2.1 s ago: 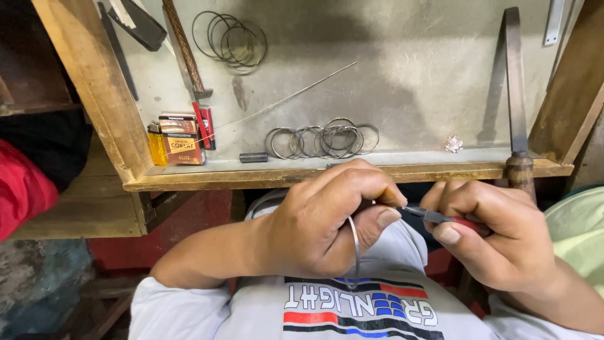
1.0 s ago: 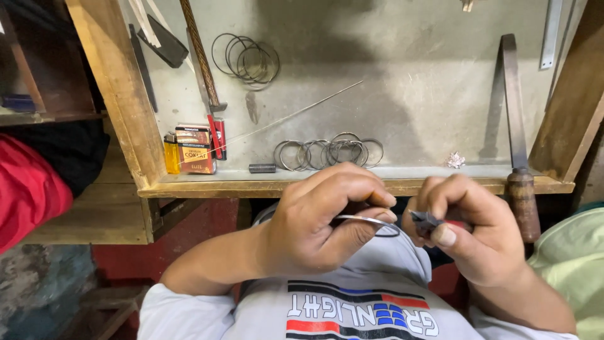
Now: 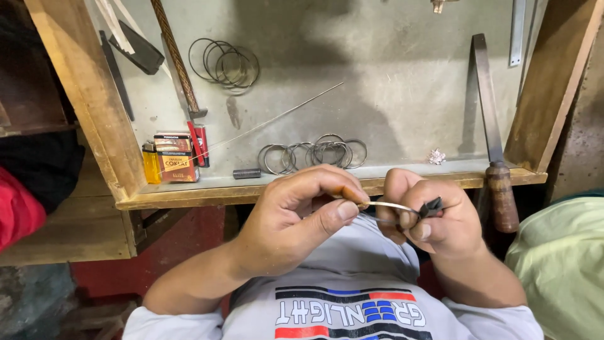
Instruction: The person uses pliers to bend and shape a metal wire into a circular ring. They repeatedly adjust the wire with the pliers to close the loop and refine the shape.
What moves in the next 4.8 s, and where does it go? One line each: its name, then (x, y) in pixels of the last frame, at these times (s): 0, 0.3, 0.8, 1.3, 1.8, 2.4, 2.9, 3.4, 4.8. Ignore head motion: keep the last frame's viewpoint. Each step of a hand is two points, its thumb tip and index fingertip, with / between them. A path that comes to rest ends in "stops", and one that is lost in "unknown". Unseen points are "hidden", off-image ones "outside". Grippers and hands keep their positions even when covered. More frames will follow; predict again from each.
silver wire ring: (387, 211) (384, 216) (382, 222) (383, 232) (389, 239) (389, 237) (384, 242) (384, 243) (370, 221)
red-handled round-nose pliers: (430, 210) (430, 220) (418, 224) (410, 228) (406, 235) (411, 237) stops
left hand: (352, 207)/(364, 202) (356, 215)/(367, 210) (363, 221)/(373, 210) (370, 227)/(381, 216) (372, 228)/(381, 218) (369, 232)/(382, 221) (372, 232)/(381, 223) (373, 235)/(383, 226) (366, 229)/(371, 221)
right hand: (416, 230)/(406, 223) (406, 226)/(402, 217) (409, 236)/(391, 208) (421, 233)/(389, 225) (421, 231)/(390, 241) (424, 243)/(389, 228) (424, 247)/(392, 235) (427, 248)/(395, 240) (424, 245)/(398, 251)

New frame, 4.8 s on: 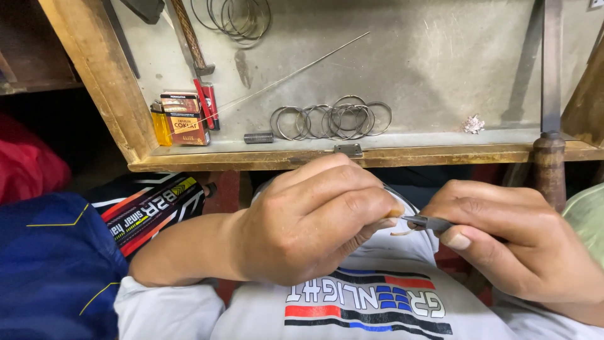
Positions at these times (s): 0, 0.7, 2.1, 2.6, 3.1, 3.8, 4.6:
silver wire ring: (389, 206) (389, 204) (386, 205) (380, 194) (380, 195) (376, 191) (379, 179)
red-handled round-nose pliers: (442, 225) (442, 223) (443, 224) (440, 218) (439, 221) (429, 217) (440, 216)
left hand: (383, 217)/(391, 206) (385, 217)/(391, 202) (369, 225)/(391, 203) (378, 214)/(387, 194) (372, 218)/(384, 198) (366, 207)/(375, 193) (377, 213)/(378, 196)
right hand: (452, 234)/(419, 236) (455, 232)/(427, 235) (462, 234)/(430, 230) (455, 229)/(429, 219) (451, 232)/(425, 225) (441, 231)/(424, 211) (444, 232)/(439, 189)

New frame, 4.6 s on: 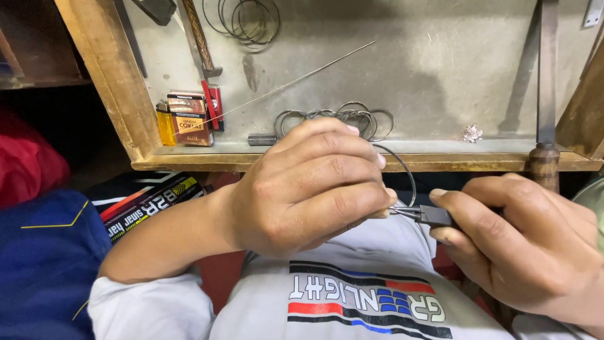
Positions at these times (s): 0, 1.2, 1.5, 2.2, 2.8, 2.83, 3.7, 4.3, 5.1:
silver wire ring: (385, 177) (374, 186) (374, 183) (374, 182) (381, 181) (383, 182) (382, 184) (384, 188) (379, 193)
left hand: (383, 209)/(384, 194) (370, 212)/(377, 201) (374, 205)/(376, 197) (371, 208)/(378, 198) (377, 217)/(382, 196) (378, 217)/(381, 196) (381, 208)/(387, 192) (384, 212)/(388, 196) (370, 216)/(386, 199)
right hand: (444, 232)/(439, 190) (442, 223)/(427, 206) (440, 228)/(425, 210) (437, 224)/(430, 199) (456, 224)/(435, 198) (457, 225)/(436, 197) (464, 229)/(428, 187) (468, 233)/(432, 188) (453, 231)/(426, 191)

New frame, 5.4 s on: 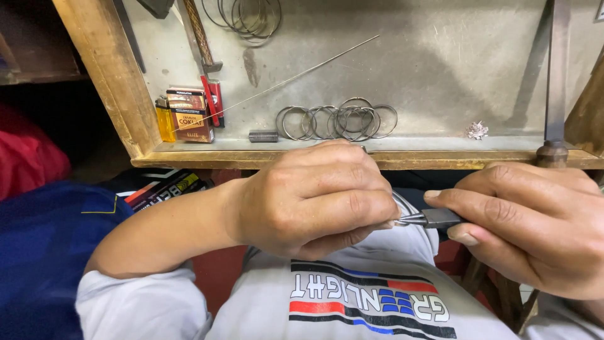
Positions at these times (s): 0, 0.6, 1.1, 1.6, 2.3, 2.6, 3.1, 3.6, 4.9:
silver wire ring: (389, 203) (392, 204) (395, 186) (403, 178) (387, 169) (411, 186) (398, 211) (404, 233) (397, 225)
red-handled round-nose pliers: (447, 218) (448, 216) (458, 209) (475, 201) (475, 158) (466, 172) (489, 188) (487, 189) (530, 202)
left hand: (374, 226)/(395, 213) (376, 232)/(398, 212) (391, 215)/(396, 196) (383, 201)/(398, 180) (399, 148)/(409, 129) (406, 159)/(406, 138) (413, 182)/(421, 171) (422, 205)/(425, 190) (428, 214)/(415, 191)
right hand: (461, 236)/(431, 193) (464, 228)/(430, 192) (479, 224)/(441, 176) (499, 220)/(455, 170) (461, 179)/(445, 144) (454, 174)/(451, 147) (471, 184)/(509, 185) (473, 184)/(498, 193) (471, 191)/(535, 187)

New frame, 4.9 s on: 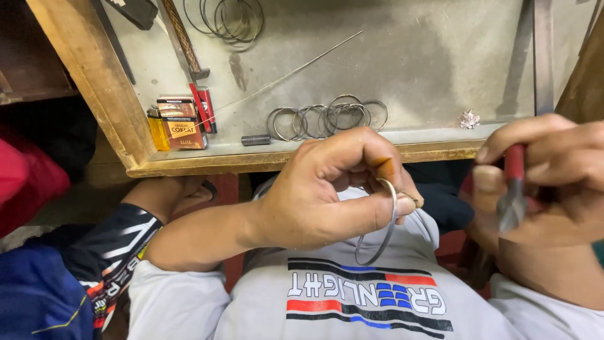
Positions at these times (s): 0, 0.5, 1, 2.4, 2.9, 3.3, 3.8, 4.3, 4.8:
silver wire ring: (377, 222) (379, 223) (373, 234) (374, 222) (374, 215) (375, 219) (373, 205) (366, 217) (364, 251)
red-handled round-nose pliers: (514, 191) (509, 179) (503, 190) (473, 172) (481, 176) (484, 177) (486, 178) (491, 167) (469, 185)
left hand: (407, 209)/(392, 188) (411, 214)/(381, 194) (400, 207)/(370, 199) (362, 193)/(345, 187) (357, 194)/(348, 183) (359, 189)/(350, 184) (363, 195)/(346, 185) (375, 195)/(338, 187) (384, 209)/(353, 210)
right hand: (457, 183)/(517, 176) (475, 204)/(463, 158) (498, 221)/(483, 148) (456, 190)/(526, 179) unknown

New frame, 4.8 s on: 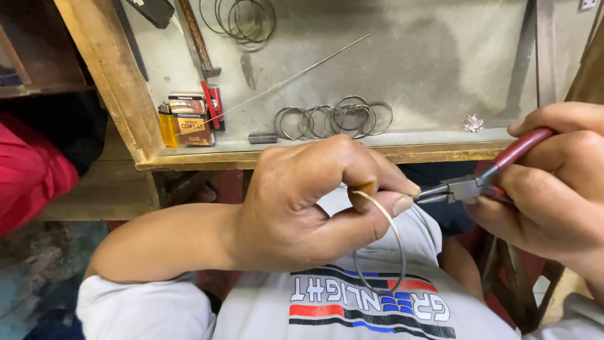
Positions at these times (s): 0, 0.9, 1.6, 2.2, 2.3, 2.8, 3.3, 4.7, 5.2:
silver wire ring: (378, 242) (377, 251) (374, 258) (372, 262) (372, 261) (370, 248) (350, 188) (359, 144) (426, 162)
red-handled round-nose pliers: (481, 185) (472, 192) (482, 194) (469, 196) (468, 197) (464, 207) outside hidden hidden
red-handled flat-jaw pliers: hidden hidden hidden hidden hidden hidden hidden (601, 9) (513, 192)
left hand: (399, 201)/(368, 200) (408, 205)/(369, 208) (408, 221)/(369, 215) (411, 231)/(382, 222) (413, 238)/(379, 223) (411, 243)/(373, 215) (371, 172)/(339, 161) (338, 147)/(351, 164) (410, 162)/(416, 120)
right hand: (464, 196)/(501, 181) (452, 220)/(491, 194) (459, 207)/(507, 200) (462, 222)/(469, 179) (460, 216)/(472, 179) (468, 219)/(480, 180) (594, 44)/(594, 47) (552, 76)/(537, 48) (459, 193)/(469, 172)

